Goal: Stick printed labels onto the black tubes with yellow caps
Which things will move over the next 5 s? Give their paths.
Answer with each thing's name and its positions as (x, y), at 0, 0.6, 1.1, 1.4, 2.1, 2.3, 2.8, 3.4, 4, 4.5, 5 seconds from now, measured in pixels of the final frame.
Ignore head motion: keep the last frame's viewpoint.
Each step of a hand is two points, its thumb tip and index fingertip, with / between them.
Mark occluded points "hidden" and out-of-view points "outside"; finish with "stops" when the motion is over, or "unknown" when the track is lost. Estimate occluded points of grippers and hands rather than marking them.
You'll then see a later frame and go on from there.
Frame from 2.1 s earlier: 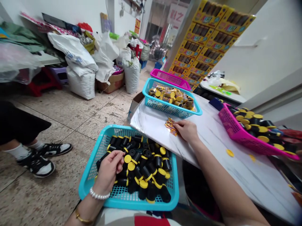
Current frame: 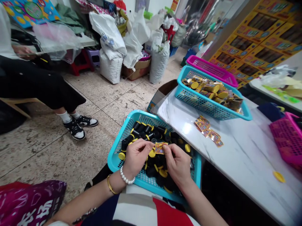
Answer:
orange printed label: (160, 148) (158, 147) (156, 147) (150, 139) (149, 139) (149, 139) (149, 139) (151, 138) (152, 144) (148, 141) (151, 144)
black tube with yellow cap: hidden hidden hidden hidden hidden hidden (157, 141) (159, 141) (157, 145) (152, 147) (153, 148)
left hand: (153, 144)/(156, 148) (154, 143)/(151, 149) (156, 144)/(154, 148) (147, 136)/(145, 140) unknown
right hand: (165, 147)/(164, 154) (164, 148)/(162, 153) (159, 149)/(157, 152) (168, 135)/(161, 127) unknown

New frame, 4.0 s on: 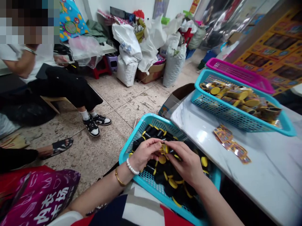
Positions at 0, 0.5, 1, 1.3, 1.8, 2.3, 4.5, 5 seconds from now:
black tube with yellow cap: (169, 151) (164, 152) (165, 154) (167, 153) (165, 156) (165, 148) hidden hidden
orange printed label: hidden hidden hidden hidden hidden hidden (207, 131) (192, 140)
left hand: (164, 145)/(165, 144) (164, 144)/(163, 147) (163, 143)/(163, 151) (162, 142)/(163, 153) (162, 143)/(163, 153) (161, 141)/(166, 150) unknown
right hand: (169, 153)/(164, 142) (165, 153)/(164, 146) (166, 154)/(165, 146) (166, 156)/(165, 150) (168, 158)/(166, 152) (173, 153)/(171, 146) (211, 133)/(208, 131) unknown

